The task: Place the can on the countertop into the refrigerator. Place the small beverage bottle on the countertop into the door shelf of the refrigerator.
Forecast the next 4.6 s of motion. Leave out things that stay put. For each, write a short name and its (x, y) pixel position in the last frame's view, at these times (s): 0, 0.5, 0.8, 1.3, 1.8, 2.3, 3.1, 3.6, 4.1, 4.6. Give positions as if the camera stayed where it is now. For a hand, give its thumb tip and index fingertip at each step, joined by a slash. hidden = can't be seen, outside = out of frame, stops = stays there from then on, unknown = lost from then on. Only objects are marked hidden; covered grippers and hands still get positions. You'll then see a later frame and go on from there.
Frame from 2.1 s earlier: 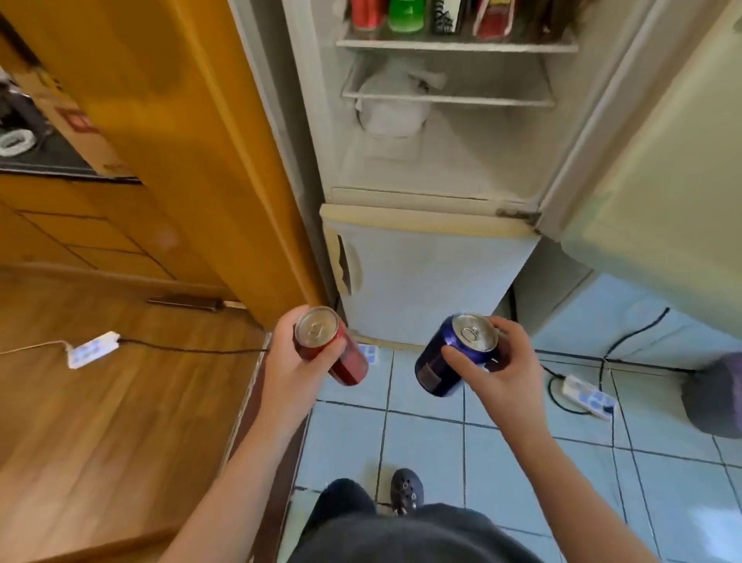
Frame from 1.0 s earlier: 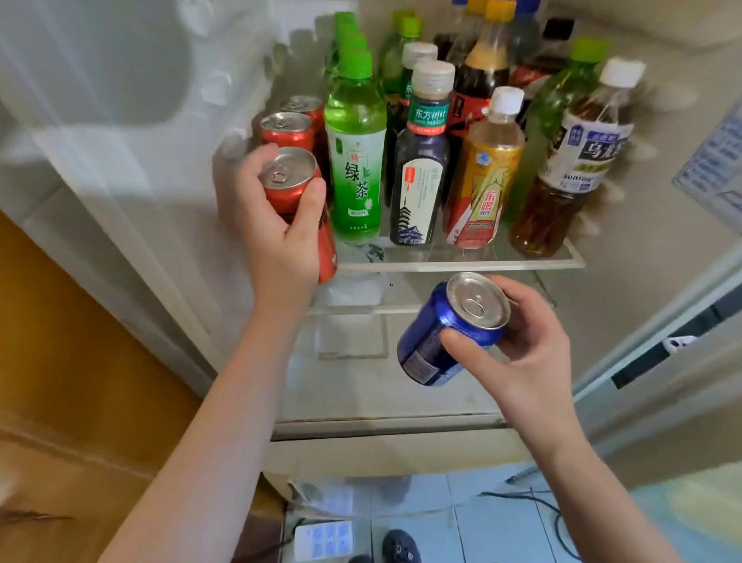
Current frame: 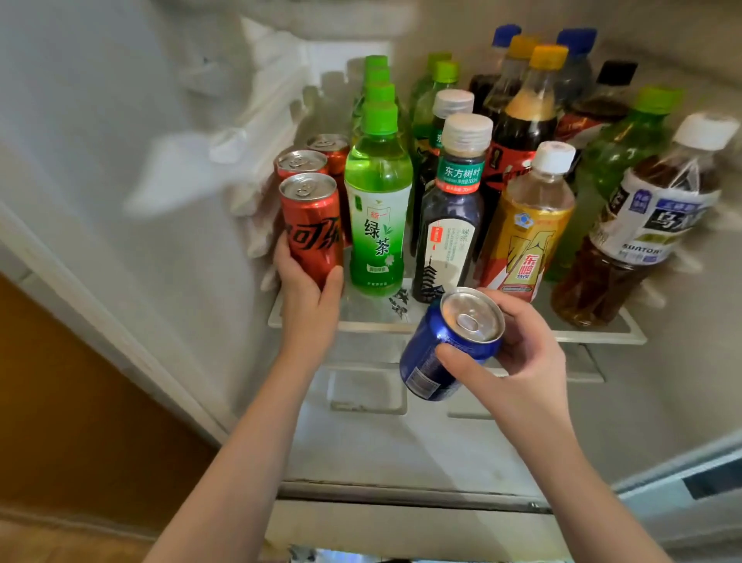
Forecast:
red cola can: (313, 226) (293, 216) (293, 216) (293, 216) (293, 216) (293, 216) hidden hidden hidden hidden
blue soda can: (451, 344) (404, 317) (360, 302) (311, 281) (306, 264) (304, 264) hidden hidden hidden hidden
left hand: (335, 268)/(287, 227) (316, 289)/(291, 248) (366, 331)/(345, 267) (336, 315)/(292, 253) (330, 295)/(277, 245) (335, 350)/(294, 311) outside unknown
right hand: (442, 362)/(466, 295) (395, 327)/(420, 268) (351, 293)/(374, 250) (389, 276)/(398, 253) (439, 333)/(447, 316) (475, 422)/(479, 403) outside unknown

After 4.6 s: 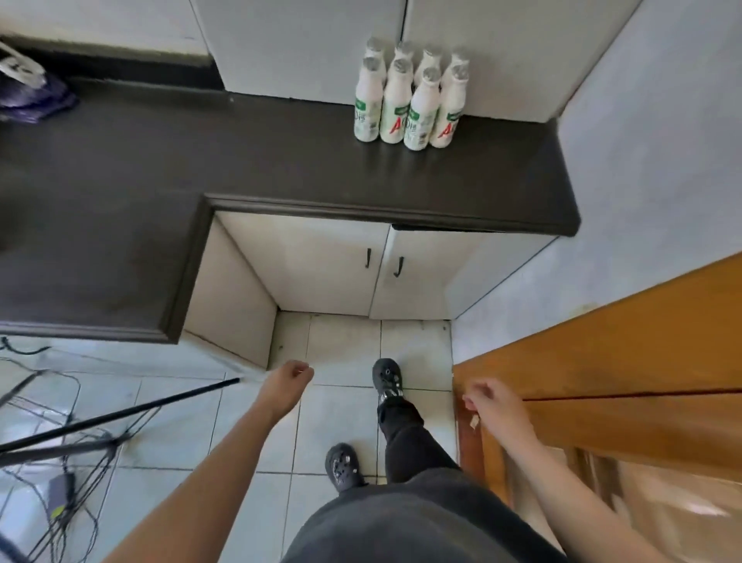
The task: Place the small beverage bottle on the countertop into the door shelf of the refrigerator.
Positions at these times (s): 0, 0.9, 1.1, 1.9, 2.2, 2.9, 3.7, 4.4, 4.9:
small white AD milk bottle: (368, 102) (368, 102) (371, 102) (355, 128) (329, 167) (222, 480) outside hidden hidden
small white AD milk bottle: (422, 111) (422, 111) (421, 110) (421, 127) (377, 139) (230, 349) outside hidden hidden
left hand: (311, 371)/(307, 371) (363, 67)/(362, 56) (380, 66)/(377, 49) (349, 82)/(344, 60) (319, 128)/(314, 103) (191, 495)/(152, 498) unknown
right hand: (466, 388)/(462, 383) (431, 77)/(439, 56) (422, 81)/(431, 66) (424, 89)/(431, 97) (377, 100)/(379, 106) (202, 345)/(197, 334) outside unknown

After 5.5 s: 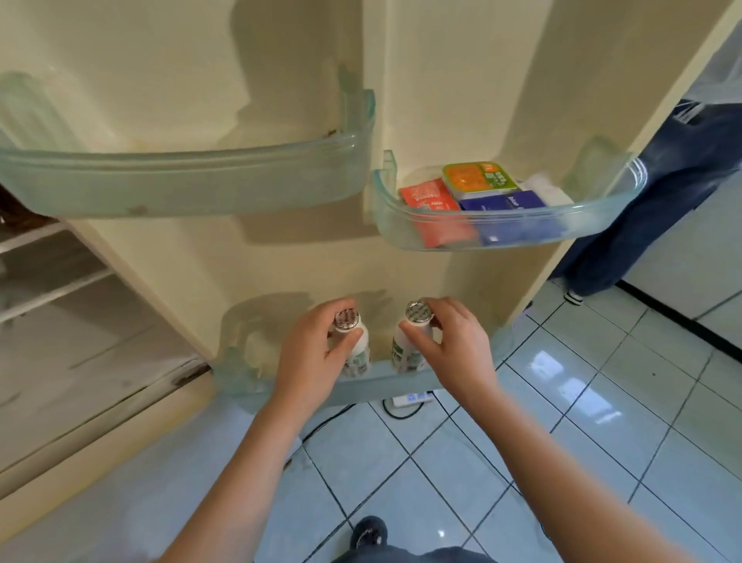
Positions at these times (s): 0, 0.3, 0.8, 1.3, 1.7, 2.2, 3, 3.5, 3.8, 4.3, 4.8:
small white AD milk bottle: (351, 341) (349, 353) stops
left hand: (356, 330)/(354, 302) (355, 352)/(355, 324) (370, 348)/(363, 324) (516, 525)/(523, 518) outside outside unknown
right hand: (402, 319)/(417, 306) (395, 340)/(408, 323) (429, 361)/(446, 343) outside outside unknown

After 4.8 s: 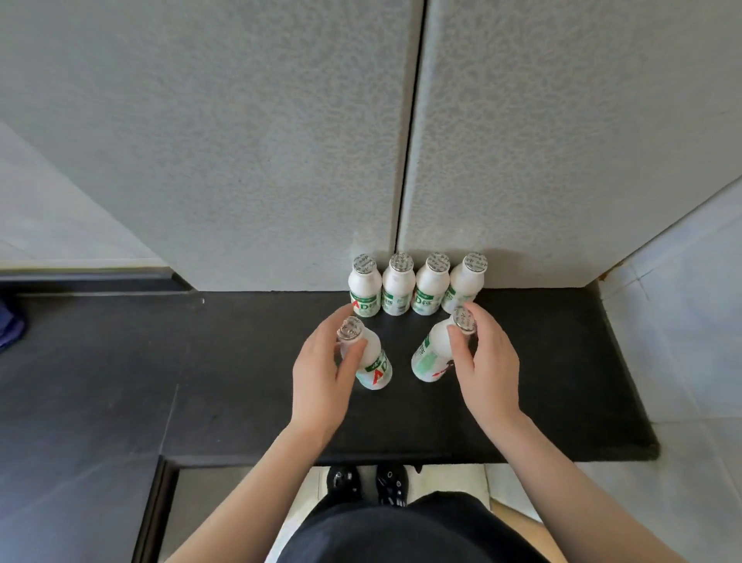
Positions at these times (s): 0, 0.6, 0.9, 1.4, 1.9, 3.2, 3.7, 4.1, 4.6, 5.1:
small white AD milk bottle: (366, 354) (238, 535) outside hidden hidden hidden hidden hidden hidden hidden
small white AD milk bottle: (441, 346) (293, 446) outside outside hidden hidden hidden hidden hidden hidden
left hand: (361, 340)/(358, 306) (188, 544)/(159, 522) outside unknown
right hand: (450, 328)/(465, 306) (273, 430)/(265, 402) outside unknown

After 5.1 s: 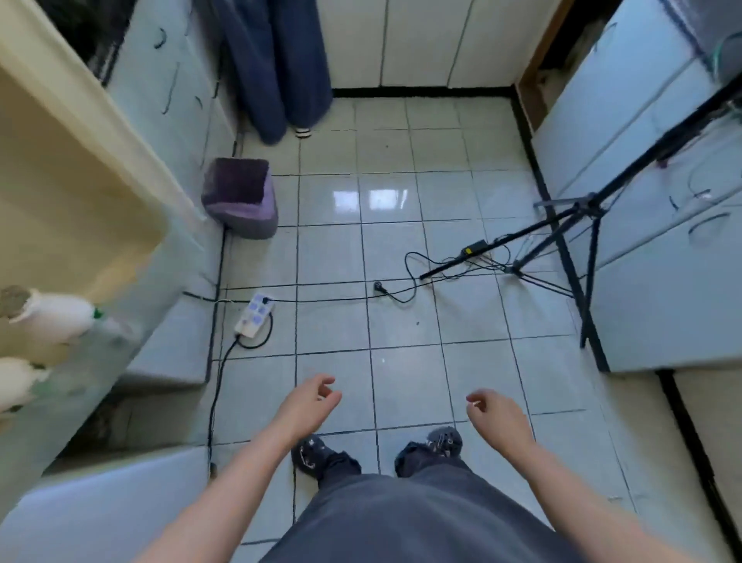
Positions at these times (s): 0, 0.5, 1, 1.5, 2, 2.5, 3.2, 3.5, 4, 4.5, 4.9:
left hand: (339, 394)/(332, 381) (505, 414)/(500, 415) (672, 432)/(653, 422) outside outside outside outside outside outside outside outside
right hand: (471, 406)/(466, 398) outside outside outside outside outside outside outside outside outside outside

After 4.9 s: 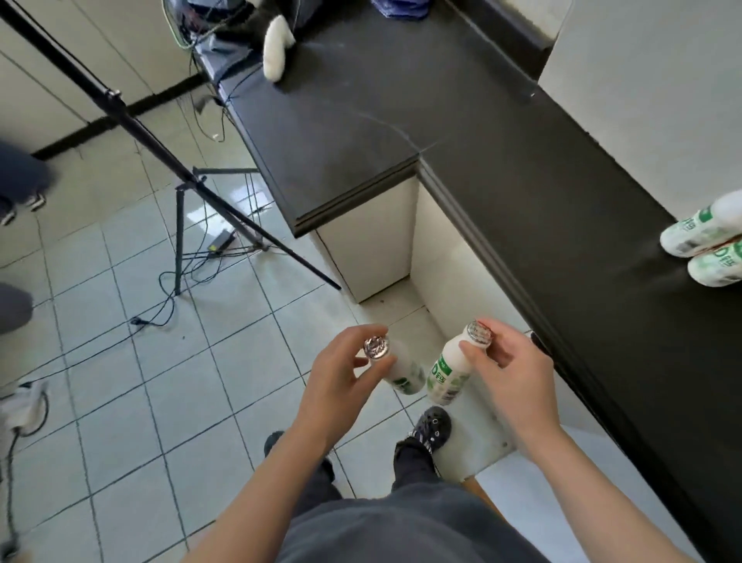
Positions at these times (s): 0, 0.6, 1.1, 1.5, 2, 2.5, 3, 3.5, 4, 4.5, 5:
small white AD milk bottle: (395, 364) (41, 492) outside outside outside outside outside outside outside hidden hidden
small white AD milk bottle: (457, 364) (118, 434) outside outside outside outside outside outside outside hidden hidden
left hand: (388, 356)/(391, 332) (6, 502)/outside outside outside outside outside outside outside outside outside (1, 430)/(22, 420)
right hand: (463, 347)/(471, 322) (81, 429)/(76, 398) outside outside outside outside outside outside outside outside (81, 524)/(71, 529)

